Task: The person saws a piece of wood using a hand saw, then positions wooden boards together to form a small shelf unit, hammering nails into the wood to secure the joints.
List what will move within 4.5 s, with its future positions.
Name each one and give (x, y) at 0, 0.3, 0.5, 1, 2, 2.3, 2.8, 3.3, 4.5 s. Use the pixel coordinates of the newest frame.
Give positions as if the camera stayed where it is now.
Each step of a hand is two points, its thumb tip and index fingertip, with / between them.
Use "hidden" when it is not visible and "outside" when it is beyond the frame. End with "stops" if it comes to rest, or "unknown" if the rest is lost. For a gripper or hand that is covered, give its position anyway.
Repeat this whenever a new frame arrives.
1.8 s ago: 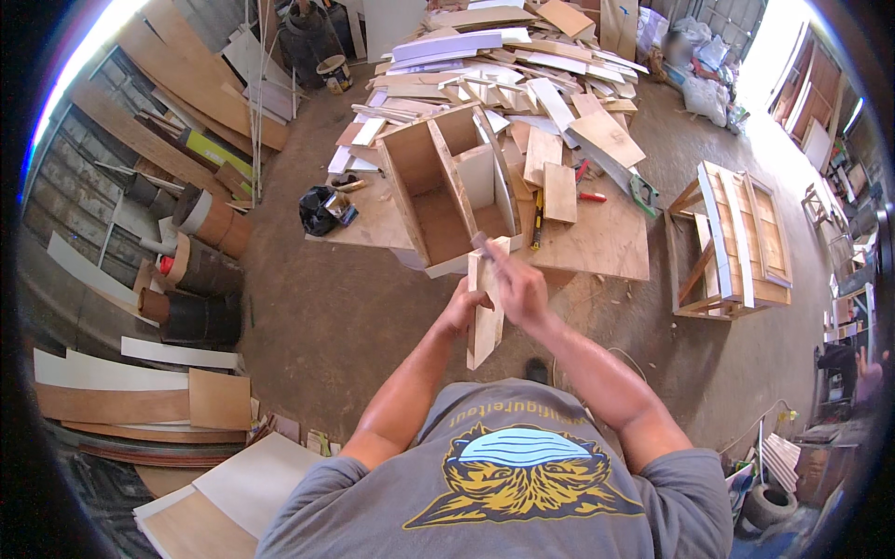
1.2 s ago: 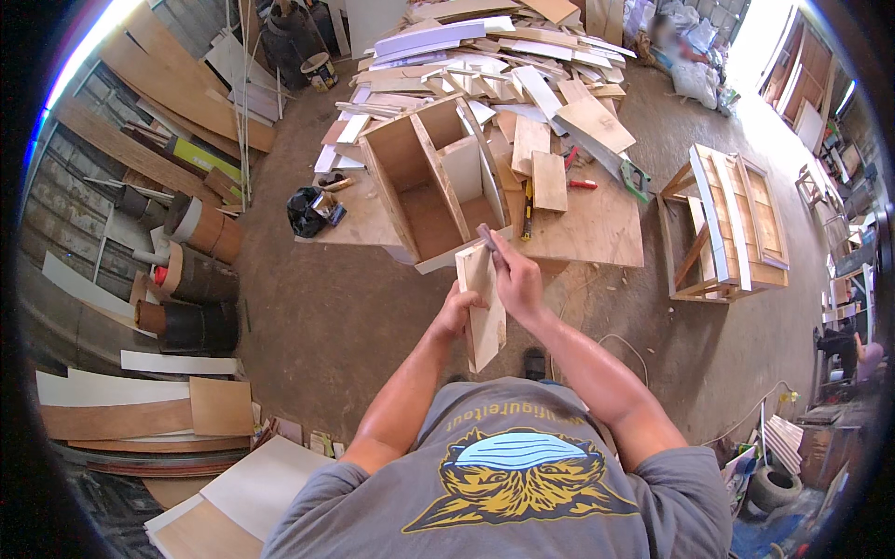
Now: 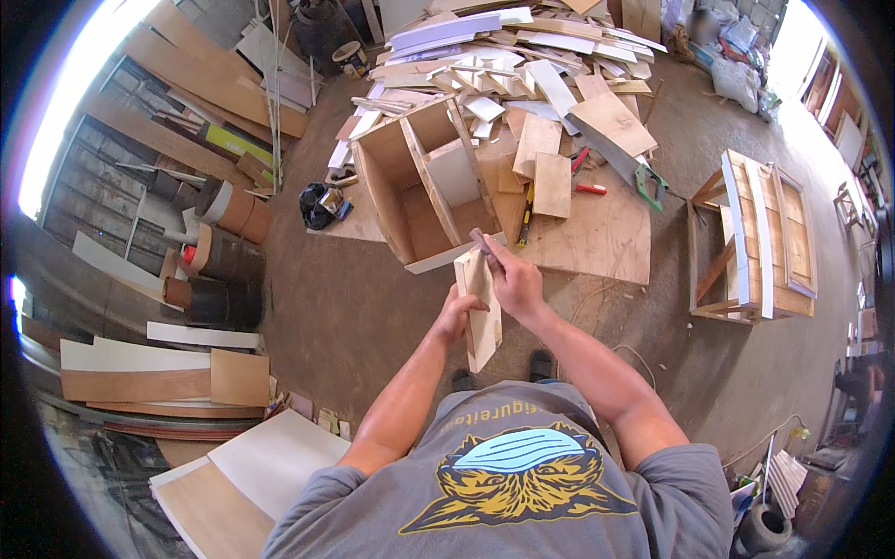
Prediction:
pale rectangular wooden board: (480, 313) (485, 317) (484, 325) (483, 322) (482, 312) (488, 309) (455, 289) (416, 258) (392, 197)
brown sanding stick: (482, 243) (486, 250) (474, 267) (476, 264) (479, 253) (483, 249) (453, 228) (420, 209) (422, 199)
left hand: (479, 304)/(481, 283) (488, 308)/(492, 288) (487, 311)/(491, 291) (485, 313)/(489, 292) (489, 304)/(491, 280) (496, 300)/(496, 273) (463, 285)/(464, 252) (419, 256)/(425, 235) (390, 203)/(388, 191)
right hand: (489, 262)/(486, 235) (490, 266)/(485, 246) (483, 279)/(477, 258) (484, 272)/(480, 253) (488, 264)/(481, 245) (493, 262)/(486, 242) (459, 243)/(453, 222) (424, 222)/(423, 200) (428, 203)/(422, 185)

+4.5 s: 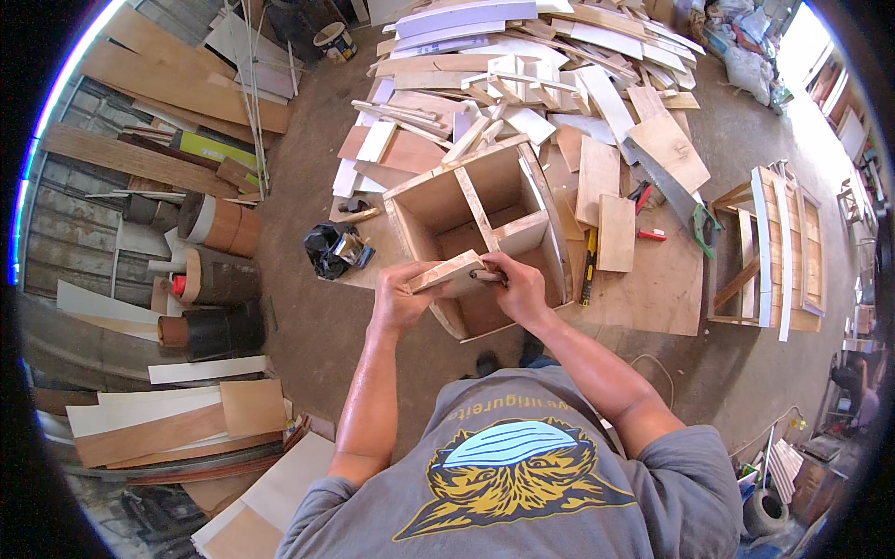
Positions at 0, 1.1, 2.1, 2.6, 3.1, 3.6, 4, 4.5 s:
pale rectangular wooden board: (449, 275) (468, 259) (467, 260) (469, 257) (470, 258) (473, 257) (472, 256) (467, 301)
brown sanding stick: (487, 275) (487, 270) (588, 253) (604, 263) (629, 268) (640, 267) (632, 269) (613, 274)
left hand: (448, 286)/(443, 270) (456, 268)/(454, 265) (453, 266)/(448, 259) (446, 264)/(446, 258) (449, 267)/(447, 259) (451, 267)/(452, 258) (452, 267)/(456, 255) (455, 305)/(466, 293)
right hand: (493, 278)/(487, 260) (500, 268)/(507, 248) (580, 260)/(586, 257) (600, 271)/(605, 271) (621, 277)/(626, 275) (630, 278)/(647, 276) (616, 259)/(635, 250) (516, 290)/(528, 271)

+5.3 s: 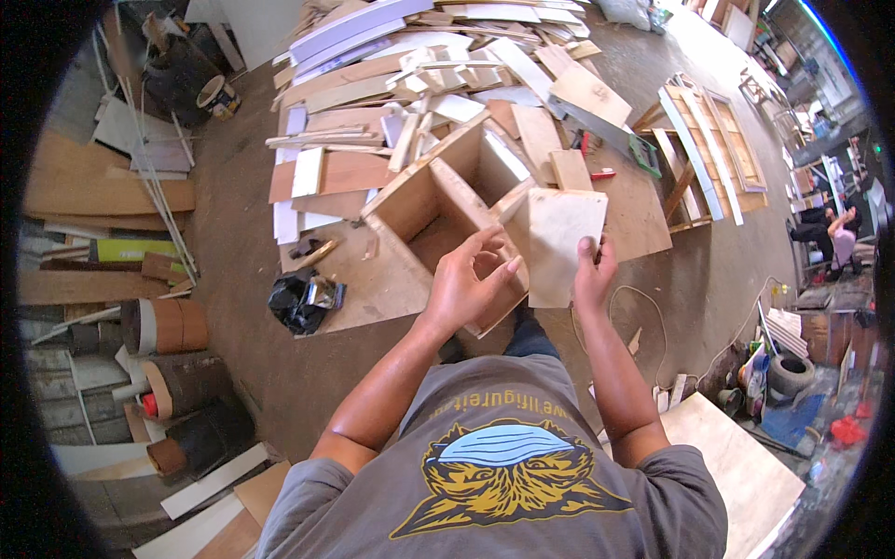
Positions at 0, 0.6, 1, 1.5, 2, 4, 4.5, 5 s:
pale rectangular wooden board: (562, 246) (616, 206) (629, 192) stops
curved wooden corner shelf unit: (454, 217) (459, 233) (457, 233) (449, 240) (445, 244) (430, 237) stops
left hand: (514, 263)/(495, 227) (489, 206)/(462, 184) (479, 207)/(460, 191) (482, 214)/(463, 204) (485, 212)/(465, 205) (564, 231)/(559, 223) (574, 252)/(576, 261) (580, 256)/(579, 262)
right hand: (583, 237)/(584, 234) (624, 201)/(623, 210) (602, 164)/(607, 159) (564, 139)/(567, 142) (559, 151)/(558, 153) (564, 222)/(562, 222) (563, 231)/(565, 234) (576, 230)/(576, 226)

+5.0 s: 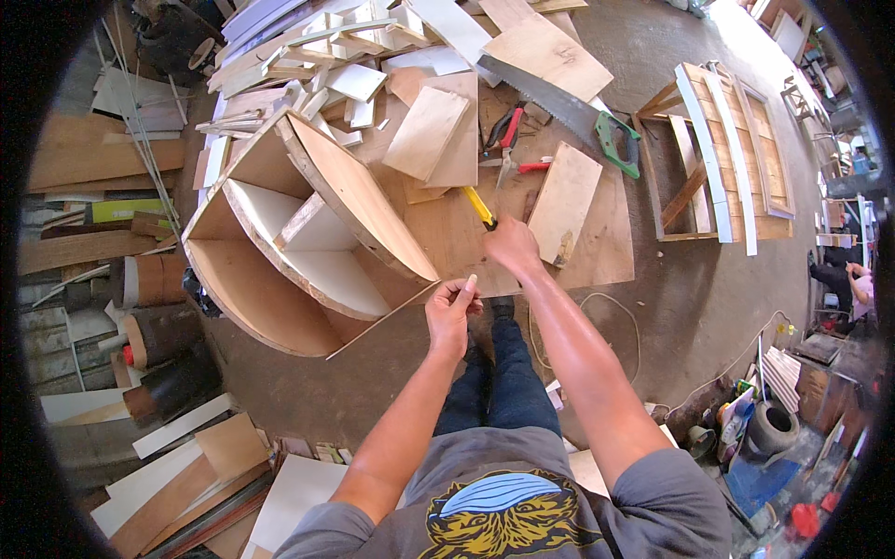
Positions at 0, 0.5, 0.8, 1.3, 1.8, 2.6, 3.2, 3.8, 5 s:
yellow-handled hammer: (481, 210) (528, 225) (548, 235) (532, 227) (516, 210) (535, 272) (533, 273) (526, 271) (563, 273)
left hand: (471, 280)/(471, 287) (489, 273)/(486, 267) (499, 266)/(500, 268) (495, 261)/(492, 264) (507, 274)/(497, 244) (510, 273)/(505, 243) (510, 270)/(505, 240) (510, 270)/(504, 240) (516, 253)/(511, 250)
right hand: (490, 238)/(498, 230) (543, 262)/(548, 254) (531, 274)/(536, 274) (513, 263)/(518, 269) (517, 244)/(526, 245) (536, 304)/(547, 278) (532, 305)/(545, 277) (532, 304)/(542, 276) (563, 301)/(572, 285)

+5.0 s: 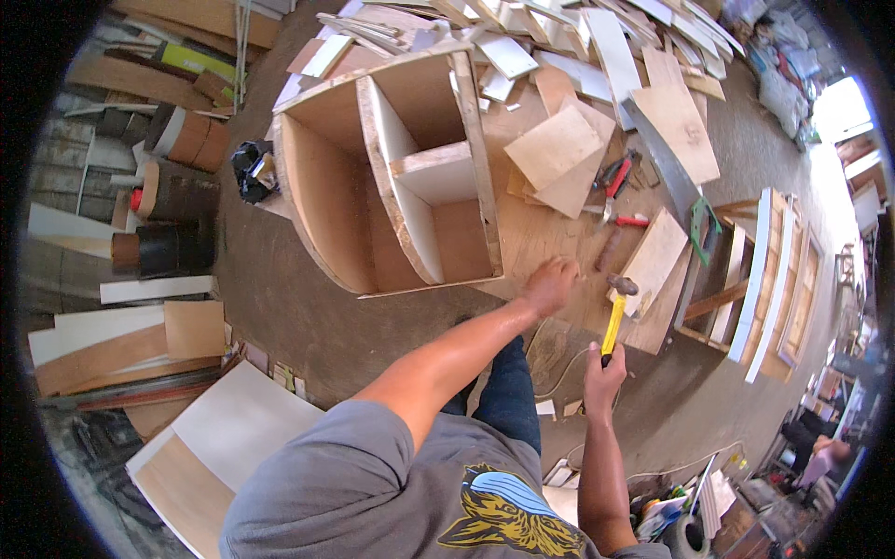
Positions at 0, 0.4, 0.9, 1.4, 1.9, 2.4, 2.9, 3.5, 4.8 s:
yellow-handled hammer: (614, 321) (605, 236) (463, 172) (381, 113) (350, 128) (346, 121) (347, 123) (350, 119) (340, 133)
small metal nail: hidden (564, 289) (438, 233) (426, 211) (416, 193) (408, 178) stops
left hand: (574, 283)/(571, 277) (561, 295)/(556, 287) (430, 238)/(426, 228) (395, 188)/(406, 190) (400, 177)/(416, 182) (393, 174)/(411, 176) (403, 174)/(419, 178) (403, 174)/(412, 174) (408, 172)/(420, 176)
right hand: (598, 344)/(610, 334) (580, 273)/(582, 272) (444, 231)/(452, 234) (430, 104)/(409, 86) (377, 87)/(375, 81) (374, 78)/(367, 75) (378, 76)/(348, 93) (378, 73)/(354, 86) (365, 84)/(338, 96)

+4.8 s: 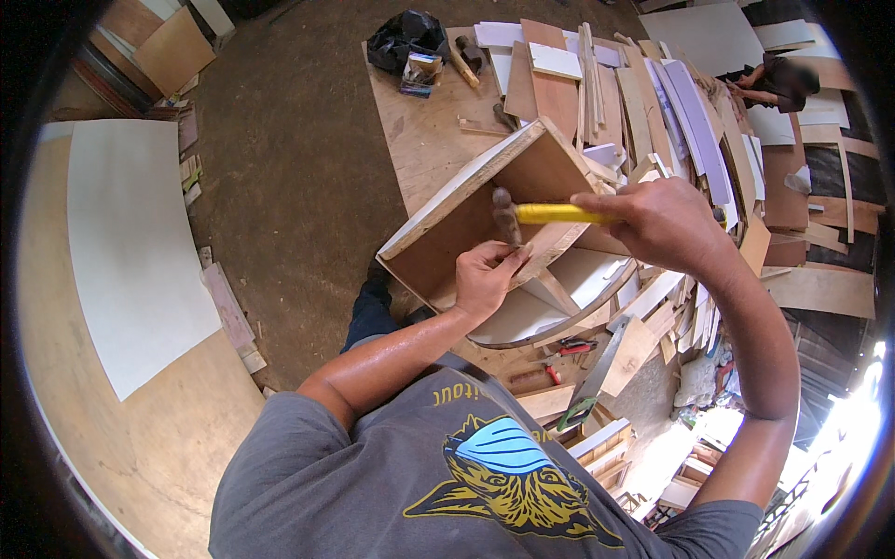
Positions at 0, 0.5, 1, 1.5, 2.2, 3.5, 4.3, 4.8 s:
curved wooden corner shelf unit: (509, 235) (509, 235) (509, 235) (509, 235) (509, 235) (497, 232) (503, 217) (505, 232)
yellow-handled hammer: (554, 212) (550, 214) (544, 206) (542, 211) (572, 192) (635, 246) (547, 332) (522, 337)
left hand: (523, 250)/(521, 256) (524, 248)/(520, 255) (524, 252)/(521, 255) (527, 251)/(523, 254) (526, 254)/(525, 255) (365, 186)/(379, 195) (431, 114)/(435, 91) (436, 135)/(442, 112)
right hand: (609, 231)/(587, 198) (608, 225)/(579, 199) (604, 220)/(576, 191) (602, 219)/(575, 193) (631, 226)/(612, 190) (608, 273)/(614, 271) (523, 321)/(532, 318) (516, 324)/(524, 323)

